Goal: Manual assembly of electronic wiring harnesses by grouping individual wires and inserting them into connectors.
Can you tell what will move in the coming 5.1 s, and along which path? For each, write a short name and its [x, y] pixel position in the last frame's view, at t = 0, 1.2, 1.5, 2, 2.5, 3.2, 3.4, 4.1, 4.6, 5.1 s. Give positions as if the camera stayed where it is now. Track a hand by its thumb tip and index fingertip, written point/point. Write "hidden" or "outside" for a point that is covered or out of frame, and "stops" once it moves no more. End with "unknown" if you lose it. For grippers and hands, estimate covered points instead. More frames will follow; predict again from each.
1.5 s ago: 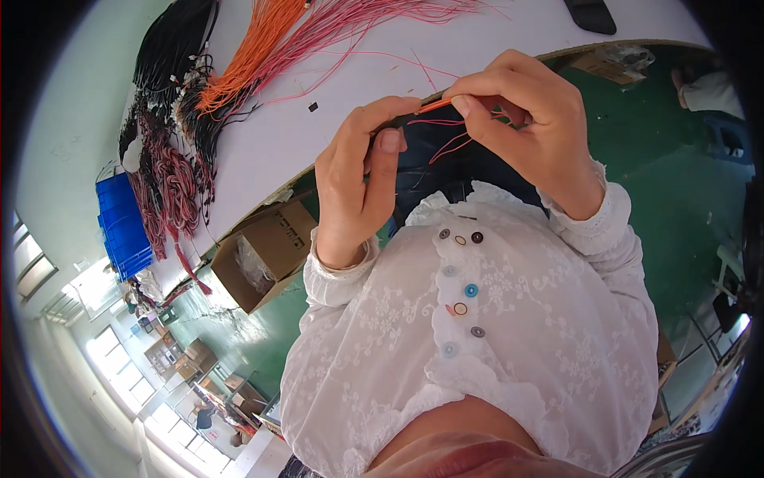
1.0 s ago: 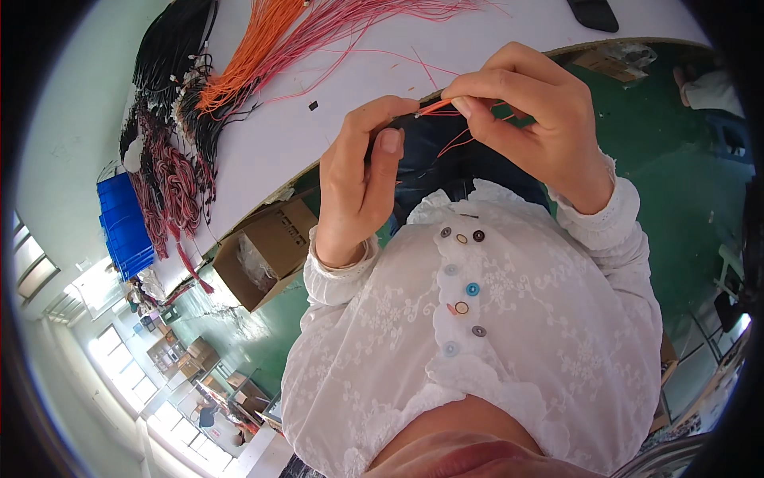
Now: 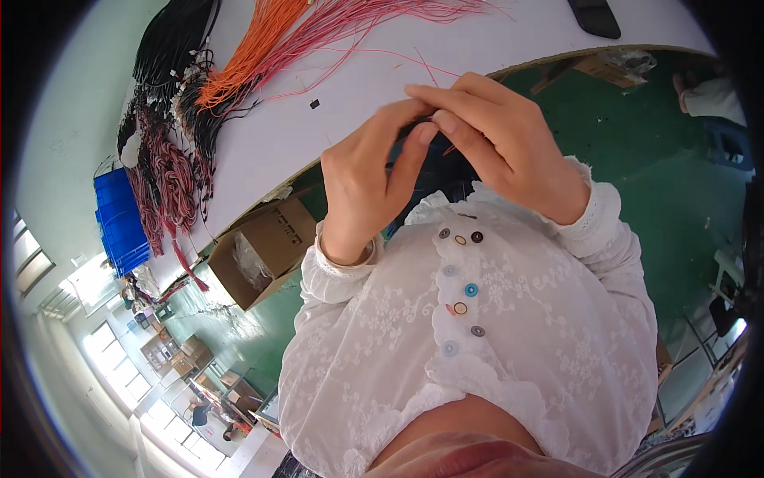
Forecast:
orange and pink wire bunch: [449, 149] [435, 103] [405, 113] [407, 118] [413, 102] [394, 109] [433, 104] [409, 122] [407, 115] [413, 102]
black sleeve tube: [408, 129] hidden hidden hidden [345, 138] [335, 139] [342, 137] [367, 131] [383, 128] [369, 126]
left hand: [424, 127]/[420, 113] [383, 130]/[382, 117] [351, 133]/[349, 128] [371, 128]/[383, 116] [359, 134]/[360, 124] [346, 133]/[347, 123] [375, 132]/[378, 119] [391, 134]/[396, 125] [382, 138]/[391, 126] [378, 130]/[387, 117]
right hand: [443, 119]/[414, 87] [412, 121]/[413, 114] [457, 109]/[453, 101] [439, 111]/[434, 103] [475, 92]/[478, 88] [450, 90]/[448, 83] [414, 109]/[414, 104] [438, 116]/[438, 107] [442, 109]/[435, 101] [450, 95]/[445, 83]

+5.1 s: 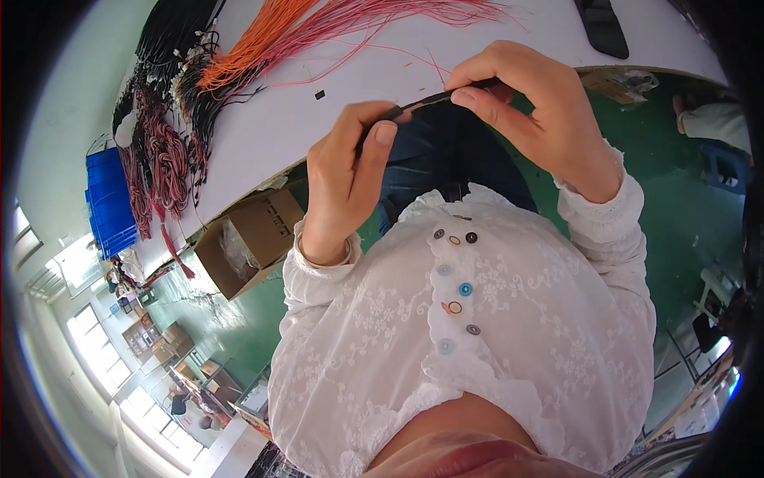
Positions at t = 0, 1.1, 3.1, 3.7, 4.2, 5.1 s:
orange and pink wire bunch: [427, 102] [392, 120] [577, 216] [141, 25] hidden hidden
black sleeve tube: [380, 121] [373, 214] [472, 229] [101, 42] hidden hidden
left hand: [388, 126]/[398, 114] [333, 175]/[345, 162] [427, 239]/[419, 235] [59, 158]/[52, 151] [160, 30]/[154, 27] [175, 93]/[175, 80]
right hand: [466, 98]/[462, 86] [512, 140]/[502, 134] [651, 187]/[637, 193] [525, 39]/[500, 34] [473, 2]/[467, 12] [434, 83]/[424, 97]

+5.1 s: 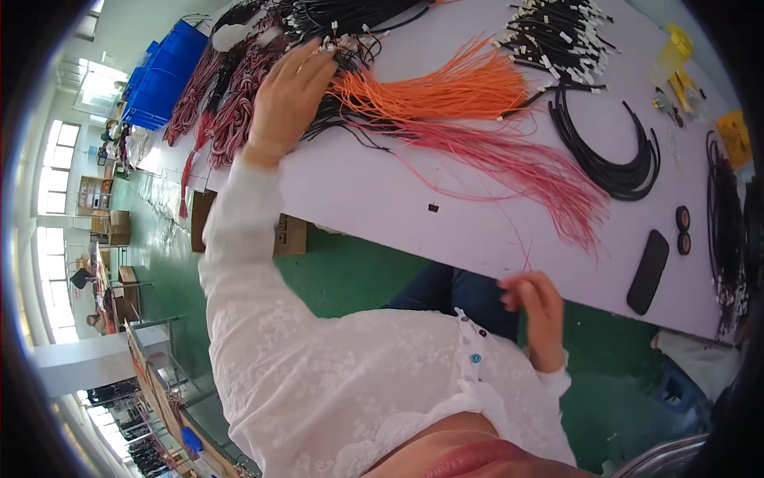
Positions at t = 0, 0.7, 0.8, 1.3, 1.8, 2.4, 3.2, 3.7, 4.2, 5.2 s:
orange wire with black lead: hidden [359, 268] [360, 269] [421, 263] [421, 269] [472, 270] [507, 287] [516, 331] [534, 329] [556, 309]
pink wire with black lead: hidden hidden hidden hidden [431, 252] [447, 247] [493, 309] [518, 328] [536, 328] [559, 302]
left hand: [323, 82]/[333, 71] [315, 342]/[324, 346] [321, 344]/[328, 349] [374, 162]/[376, 153] [397, 261]/[405, 252] [343, 266]/[341, 258] [395, 322]/[401, 322] [531, 303]/[544, 294] [566, 304]/[575, 296] [579, 160]/[587, 156]
right hand: [522, 279]/[506, 279] [393, 166]/[383, 168] [397, 168]/[387, 171] [447, 214]/[430, 216] [475, 205]/[463, 200] [552, 224]/[545, 223] [612, 244]/[602, 234] [577, 315]/[550, 312] [570, 315]/[555, 302] [603, 301]/[598, 295]

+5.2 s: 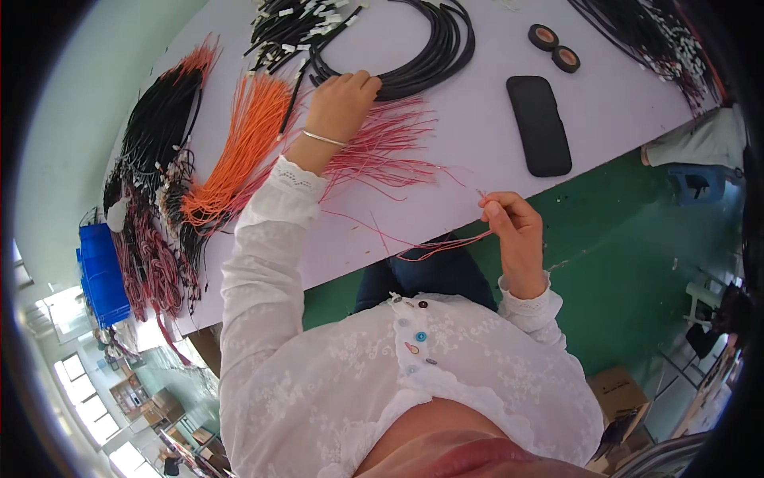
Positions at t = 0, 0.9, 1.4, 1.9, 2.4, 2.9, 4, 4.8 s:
orange wire with black lead: [439, 251] [342, 337] [330, 302] [323, 305] [325, 307] [339, 318] stops
pink wire with black lead: [437, 244] [340, 340] [335, 311] [323, 306] [326, 309] [344, 327] [339, 318] [339, 315]
black sleeve tube: hidden [327, 287] [314, 308] [311, 309] [300, 312] [306, 324] [324, 319] [336, 315]
left hand: [372, 97]/[373, 88] [301, 284]/[316, 257] [313, 321]/[317, 305] [308, 320]/[313, 303] [317, 315]/[312, 296] [326, 318]/[320, 311] [322, 323]/[326, 310] [335, 321]/[332, 312]
right hand: [490, 203]/[482, 201] [349, 330]/[343, 330] [346, 307]/[340, 298] [350, 304]/[328, 308] [352, 305]/[331, 310] [352, 321]/[346, 315] [354, 316]/[341, 312] [350, 318]/[329, 308]

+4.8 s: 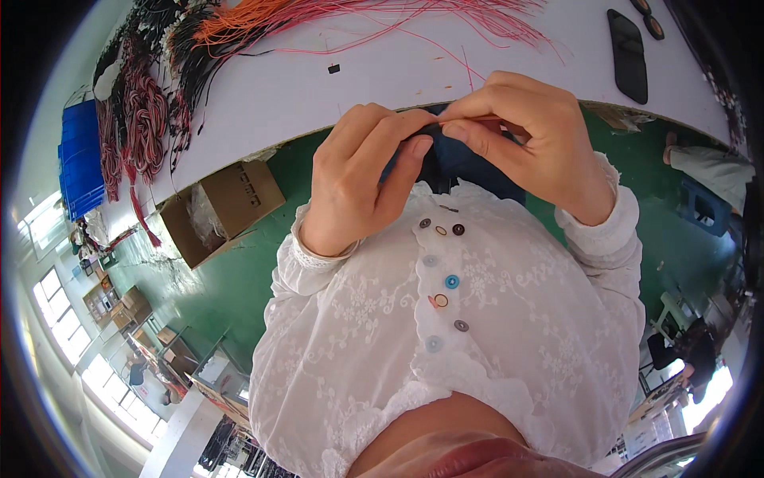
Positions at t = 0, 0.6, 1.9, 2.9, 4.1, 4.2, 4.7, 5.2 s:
orange wire with black lead: [442, 121] [395, 119] [408, 143] [407, 146] hidden hidden hidden [424, 130]
pink wire with black lead: [442, 122] [395, 121] [408, 144] [407, 147] hidden hidden hidden [427, 125]
black sleeve tube: [426, 128] [326, 145] hidden [377, 153] [405, 143] [403, 142] [395, 130] [330, 230]
left hand: [417, 140]/[427, 119] [355, 134]/[356, 126] [388, 156]/[386, 146] [392, 156]/[391, 142] [390, 156]/[388, 138] [388, 151]/[384, 134] [372, 142]/[371, 128] [190, 231]/[206, 212]
right hand: [463, 126]/[444, 99] [444, 110]/[413, 108] [436, 145]/[432, 136] [432, 149]/[433, 140] [429, 145]/[427, 134] [427, 143]/[422, 132] [434, 126]/[428, 112] [430, 137]/[412, 135]

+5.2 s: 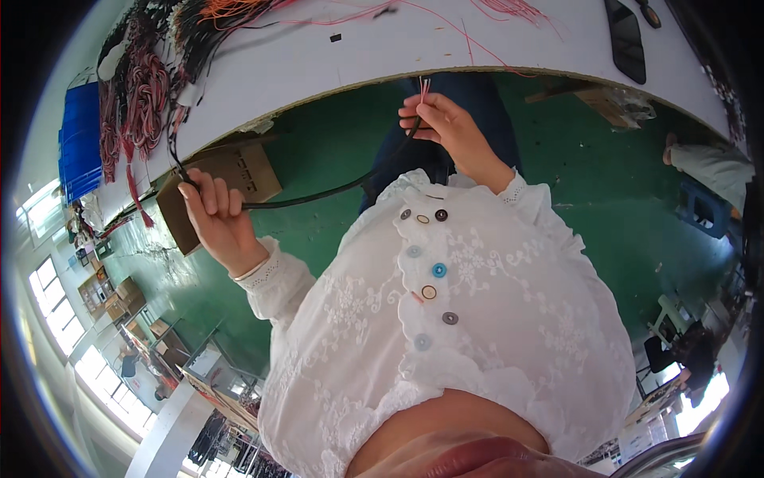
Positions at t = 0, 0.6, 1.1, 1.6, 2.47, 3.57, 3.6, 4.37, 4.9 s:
orange wire with black lead: [423, 96] [509, 43] [568, 52] [567, 68] hidden hidden hidden hidden hidden
pink wire with black lead: [426, 91] [511, 40] [570, 44] [566, 71] hidden hidden hidden hidden hidden
black sleeve tube: [322, 195] [431, 139] [457, 138] [444, 149] hidden hidden hidden hidden hidden
orange wire with black lead: hidden hidden hidden hidden hidden outside outside [343, 95] [405, 62]
left hand: [179, 190]/[197, 172] [457, 177]/[452, 157] [433, 166]/[415, 167] [414, 182]/[394, 183] unknown
right hand: [429, 107]/[410, 107] [502, 49]/[475, 49] [582, 46]/[574, 51] [624, 40]/[623, 39] [470, 9]/[457, 19] [422, 74]/[401, 82] [403, 64]/[378, 75] outside outside

